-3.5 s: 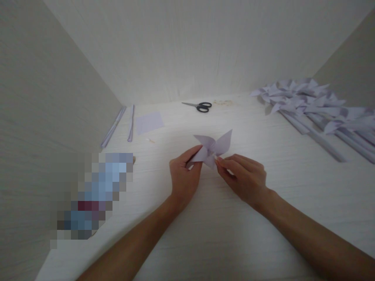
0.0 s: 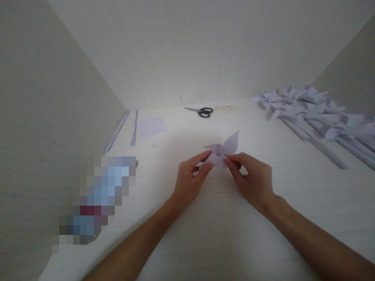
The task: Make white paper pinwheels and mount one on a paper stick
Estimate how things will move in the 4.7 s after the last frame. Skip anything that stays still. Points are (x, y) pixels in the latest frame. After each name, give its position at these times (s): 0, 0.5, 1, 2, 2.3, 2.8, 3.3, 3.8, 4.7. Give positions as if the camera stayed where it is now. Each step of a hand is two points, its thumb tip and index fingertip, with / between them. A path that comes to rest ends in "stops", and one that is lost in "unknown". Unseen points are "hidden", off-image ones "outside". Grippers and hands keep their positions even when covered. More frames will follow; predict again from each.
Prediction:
white paper pinwheel head: (219, 153) (218, 153) (215, 153) (214, 154) (215, 155) (213, 158) stops
left hand: (212, 164)/(212, 152) (208, 159)/(211, 149) (202, 153)/(206, 148) (206, 157)/(207, 151) (204, 155)/(214, 151) (207, 159)/(212, 156) (210, 162)/(214, 154) (205, 158)/(203, 167) (210, 161)/(213, 168)
right hand: (227, 161)/(226, 163) (226, 162)/(224, 163) (226, 163)/(224, 164) (223, 165)/(221, 165) (223, 164)/(220, 165) (220, 167)/(217, 168) (220, 165)/(219, 165) stops

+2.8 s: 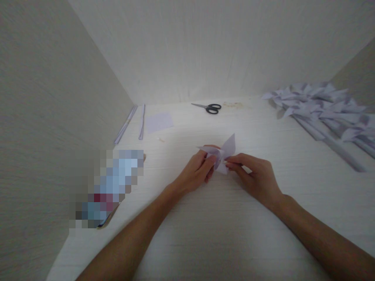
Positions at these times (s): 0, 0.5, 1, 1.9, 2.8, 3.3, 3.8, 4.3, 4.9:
left hand: (216, 155)/(220, 153) (218, 158)/(222, 151) (214, 154)/(211, 163) (218, 157)/(221, 164) (221, 155)/(226, 159) stops

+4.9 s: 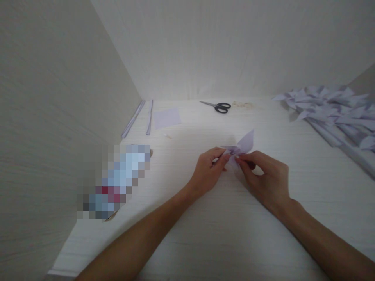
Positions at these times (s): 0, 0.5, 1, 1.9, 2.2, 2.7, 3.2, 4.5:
white paper pinwheel head: (236, 151) (236, 152) (236, 151) (242, 153) (243, 154) stops
left hand: (231, 154)/(237, 157) (231, 153)/(238, 155) (231, 155)/(239, 156) (237, 161)/(244, 150) (237, 163)/(244, 152) (236, 162)/(244, 150) (237, 164)/(245, 150) (237, 163)/(239, 154)
right hand: (239, 159)/(237, 162) (241, 160)/(239, 162) (240, 161)/(238, 163) (244, 161)/(243, 170) (245, 161)/(245, 170) (245, 162)/(242, 169) (247, 162)/(242, 168) (244, 164)/(238, 167)

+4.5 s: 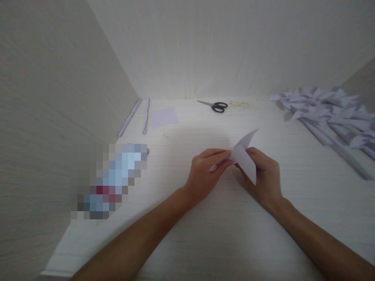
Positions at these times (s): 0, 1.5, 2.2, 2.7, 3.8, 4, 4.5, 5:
white paper pinwheel head: (240, 155) (240, 154) (240, 152) (239, 154) (228, 151) stops
left hand: (232, 162)/(234, 153) (232, 161)/(235, 153) (232, 161)/(236, 153) (229, 162)/(236, 155) (223, 154)/(230, 154) stops
right hand: (239, 162)/(234, 166) (237, 160)/(237, 165) (239, 158)/(236, 164) (236, 158)/(236, 166) (228, 162)/(228, 159) (229, 160)/(230, 159) (229, 160)/(232, 159) (232, 156)/(234, 157)

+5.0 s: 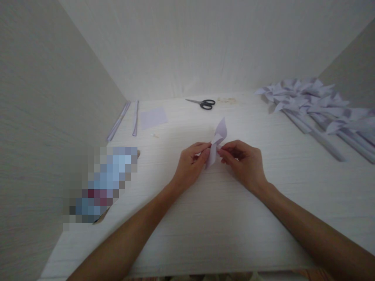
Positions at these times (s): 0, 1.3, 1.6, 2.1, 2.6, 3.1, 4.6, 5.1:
white paper pinwheel head: (216, 144) (213, 150) (215, 150) (218, 154) (220, 157) (220, 156) (215, 154) (214, 155)
left hand: (210, 150)/(218, 146) (207, 155)/(211, 161) (211, 154)/(217, 160) (213, 156)/(216, 165) (213, 158)/(215, 166) (212, 159)/(215, 166) (212, 152)/(211, 165) (214, 154)/(212, 165)
right hand: (219, 151)/(221, 151) (221, 150)/(220, 154) (223, 150)/(222, 156) (223, 153)/(223, 159) stops

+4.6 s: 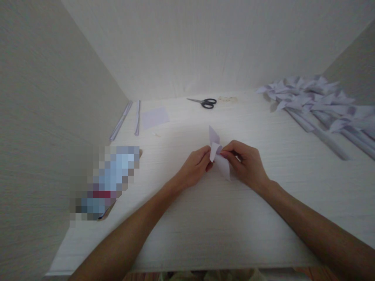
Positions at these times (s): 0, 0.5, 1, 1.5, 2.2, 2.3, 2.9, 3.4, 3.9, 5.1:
right hand: (221, 152)/(221, 157) (222, 153)/(221, 159) (220, 155)/(219, 160) (224, 163)/(222, 156) (223, 157)/(224, 152) (222, 157)/(223, 150) (224, 158)/(221, 163) (224, 159)/(225, 166) (223, 159)/(228, 168) (221, 156)/(223, 165)

